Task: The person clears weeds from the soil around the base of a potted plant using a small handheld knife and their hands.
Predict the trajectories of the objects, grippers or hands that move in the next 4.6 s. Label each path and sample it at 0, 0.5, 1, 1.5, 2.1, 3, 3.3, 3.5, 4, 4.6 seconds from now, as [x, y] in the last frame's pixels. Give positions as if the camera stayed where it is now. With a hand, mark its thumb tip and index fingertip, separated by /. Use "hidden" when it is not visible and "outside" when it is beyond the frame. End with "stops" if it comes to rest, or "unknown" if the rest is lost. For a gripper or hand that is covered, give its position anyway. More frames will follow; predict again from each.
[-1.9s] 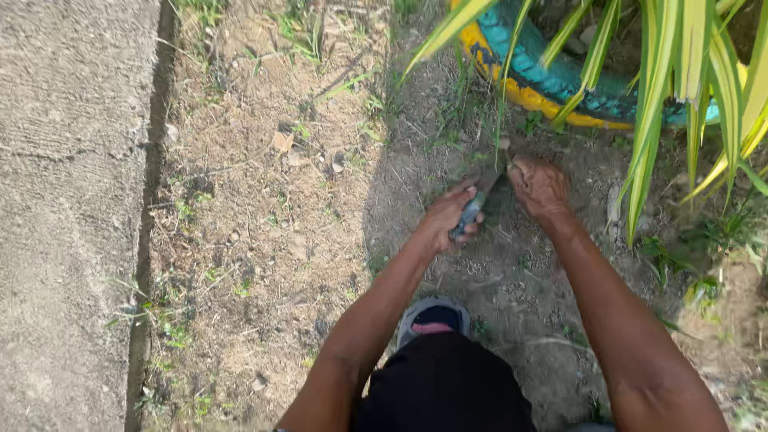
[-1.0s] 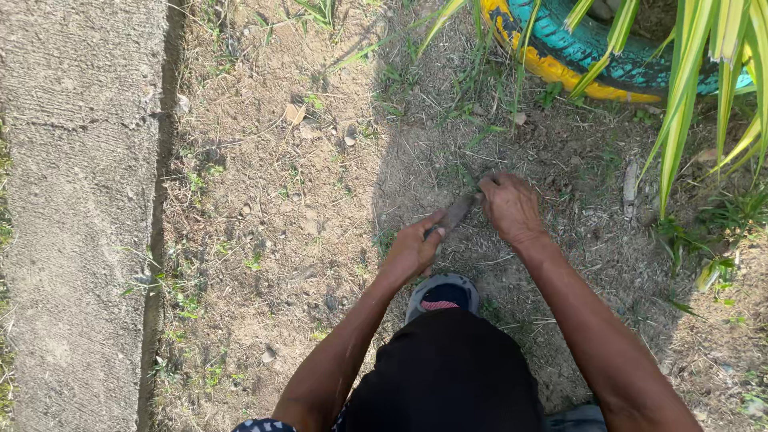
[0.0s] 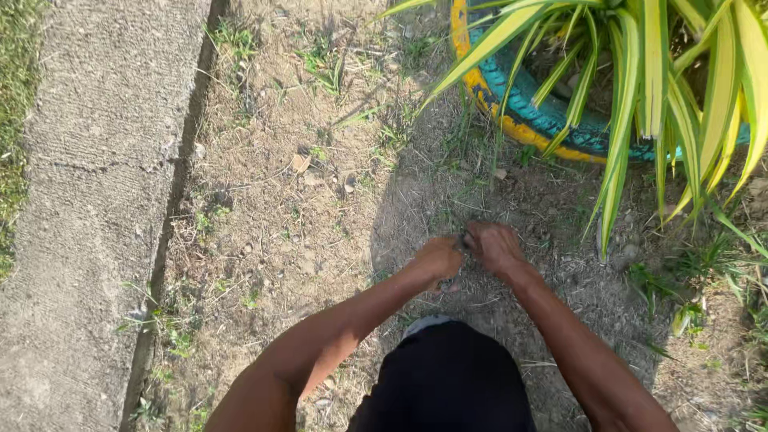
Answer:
small knife with blue-gray handle: [462, 244] [452, 237] [444, 251] [458, 244] [478, 213] [455, 219] [446, 221] [443, 222] [447, 213] [454, 219]
left hand: [464, 254]/[467, 240] [448, 249]/[454, 224] [437, 261]/[443, 248] [452, 259]/[455, 235] [476, 241]/[485, 206] [430, 189]/[446, 162] [427, 236]/[440, 219] [418, 235]/[434, 222] [433, 229]/[434, 220] [454, 227]/[449, 217]
right hand: [468, 238]/[477, 236] [487, 217]/[499, 219] [484, 240]/[497, 227] [502, 234]/[509, 234] [535, 205]/[535, 207] [543, 186]/[534, 170] [528, 168]/[530, 151] [531, 174]/[534, 169] [554, 223]/[541, 217] [478, 177]/[479, 168]

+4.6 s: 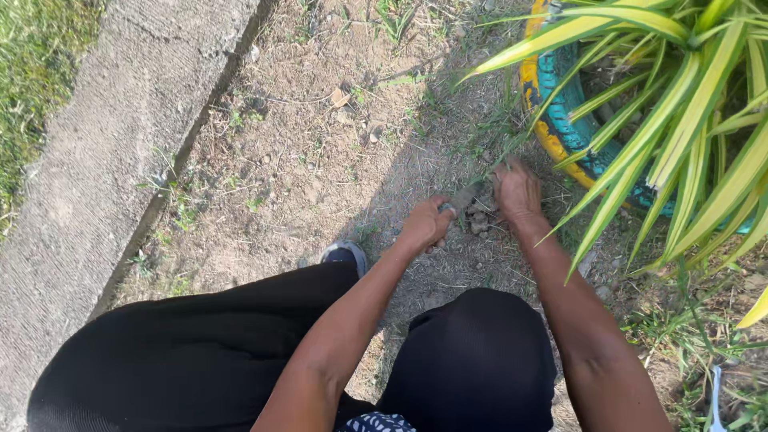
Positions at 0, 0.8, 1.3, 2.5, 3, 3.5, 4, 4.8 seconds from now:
small knife with blue-gray handle: [456, 203] [474, 185] [476, 196] [427, 188] [433, 192] [438, 190] [445, 169] [453, 164]
left hand: [453, 210]/[452, 200] [472, 192]/[469, 198] [466, 208]/[463, 203] [423, 197]/[421, 199] [429, 197]/[429, 205] [434, 198]/[428, 194] [438, 179]/[433, 182] [445, 163]/[443, 167]
right hand: [493, 174]/[498, 166] [496, 170]/[503, 162] [521, 180]/[525, 175] [456, 163]/[452, 160] [455, 173]/[452, 166] [470, 169]/[467, 162] [473, 152]/[482, 139] [485, 152]/[475, 134]

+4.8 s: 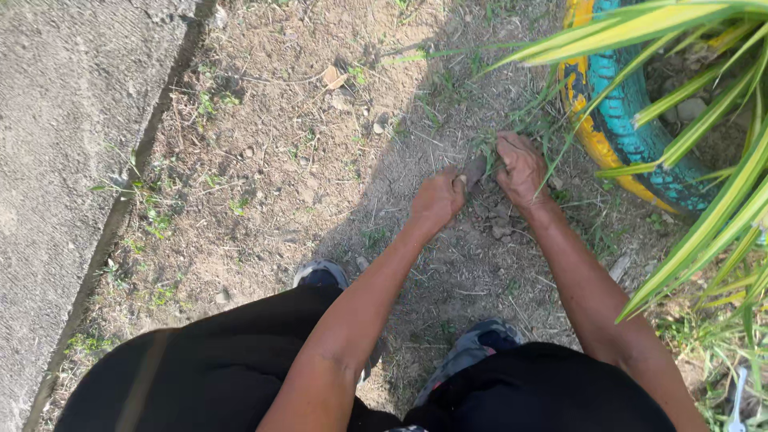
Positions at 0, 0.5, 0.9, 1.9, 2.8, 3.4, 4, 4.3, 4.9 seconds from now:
small knife with blue-gray handle: [470, 175] [455, 167] [454, 172] [460, 173] [464, 175] [481, 170] [513, 151] [511, 157] [506, 172]
left hand: [462, 176]/[458, 177] [451, 182]/[443, 184] [450, 174]/[441, 179] [452, 182]/[445, 179] [459, 176]/[456, 176] [466, 184]/[462, 182] [505, 169]/[497, 173] [521, 169]/[513, 189] [507, 176]/[501, 168]
right hand: [506, 162]/[498, 141] [491, 146]/[497, 138] [498, 151]/[492, 136] [500, 161]/[503, 152] [481, 152]/[480, 142] [539, 144]/[546, 130] [548, 147]/[548, 145] [545, 154]/[554, 150] [547, 155]/[555, 155]

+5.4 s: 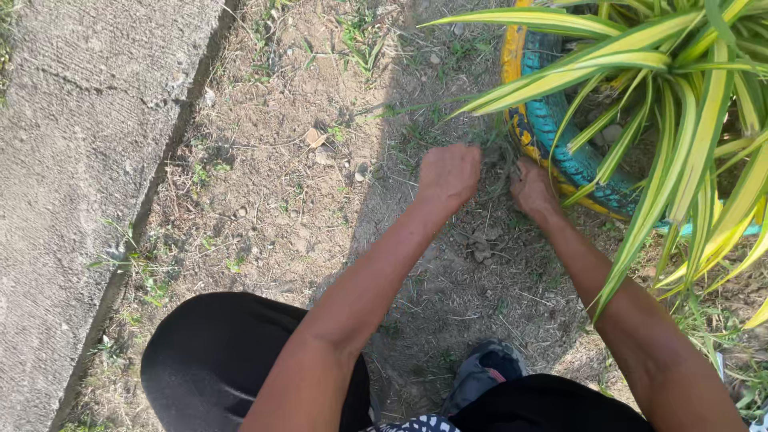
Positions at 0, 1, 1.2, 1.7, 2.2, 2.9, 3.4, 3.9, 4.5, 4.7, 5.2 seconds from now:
small knife with blue-gray handle: hidden hidden hidden [510, 124] [499, 139] [484, 159] [443, 179] [451, 168] [454, 171] [466, 173] [434, 181]
left hand: [470, 163]/[470, 166] [530, 187]/[524, 182] [520, 153]/[523, 140] [497, 134]/[501, 126] [484, 160]/[484, 157] [463, 169]/[463, 167] [428, 186]/[424, 183] [434, 172]/[434, 170] [441, 178]/[435, 178] [460, 176]/[455, 177] [424, 195]/[417, 192]
right hand: [513, 169]/[518, 168] [517, 200]/[515, 197] [515, 193]/[516, 198] [506, 187]/[502, 193] [499, 189]/[496, 200] [498, 214]/[517, 196] [498, 190]/[498, 186] [494, 180]/[496, 180] [492, 176]/[503, 175] [476, 185]/[487, 187] [482, 172]/[485, 166]

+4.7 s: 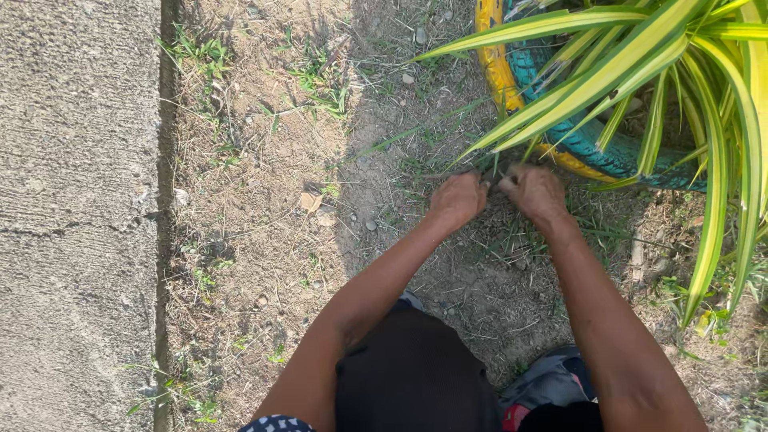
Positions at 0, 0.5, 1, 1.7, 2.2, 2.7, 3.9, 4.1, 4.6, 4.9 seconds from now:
small knife with blue-gray handle: [488, 179] [461, 201] [462, 180] [473, 156] [481, 140] [494, 173] hidden hidden hidden hidden
bunch of green grassy weeds: [494, 163] [483, 159] [494, 161] [500, 164] [504, 166] [508, 170] [502, 171] [506, 168] [527, 163] [538, 173]
left hand: [485, 185]/[477, 186] [457, 219]/[447, 217] [456, 188]/[444, 190] [488, 168]/[486, 160] [472, 150]/[464, 140] [475, 187]/[474, 187] [473, 162]/[471, 151] [473, 162]/[470, 151] [475, 161]/[465, 148] [473, 156]/[464, 140]
right hand: [500, 185]/[511, 182] [499, 167]/[499, 159] [511, 161]/[515, 166] [495, 172]/[500, 161] [510, 180]/[515, 172] [511, 187]/[519, 185] [510, 177]/[518, 182] [511, 180]/[517, 181] [532, 182]/[538, 190] [539, 193]/[542, 198]

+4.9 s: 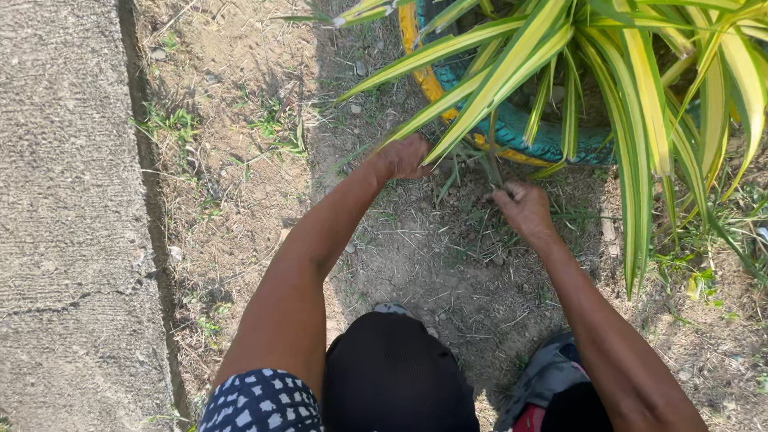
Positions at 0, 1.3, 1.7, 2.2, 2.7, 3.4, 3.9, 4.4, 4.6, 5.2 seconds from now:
small knife with blue-gray handle: hidden [447, 192] [475, 204] [455, 202] [434, 205] [493, 255] [467, 185] [478, 195] [481, 195] [485, 179]
bunch of green grassy weeds: [493, 173] [471, 171] [491, 180] [495, 183] [542, 219] [542, 219] [524, 227] [510, 216] [530, 234] [735, 240]
left hand: [433, 168]/[422, 155] [439, 203]/[432, 203] [460, 217]/[457, 215] [443, 214]/[438, 201] [427, 222]/[422, 211] [472, 255]/[480, 244] [454, 197]/[453, 183] [467, 208]/[467, 193] [466, 211]/[465, 199] [471, 197]/[468, 186]
right hand: [497, 191]/[502, 195] [477, 183]/[489, 185] [495, 189]/[506, 181] [496, 196]/[501, 189] [475, 166]/[479, 167] [565, 197]/[570, 187] [496, 256]/[519, 222] [505, 232]/[513, 203] [556, 255]/[547, 232] [729, 272]/[728, 263]

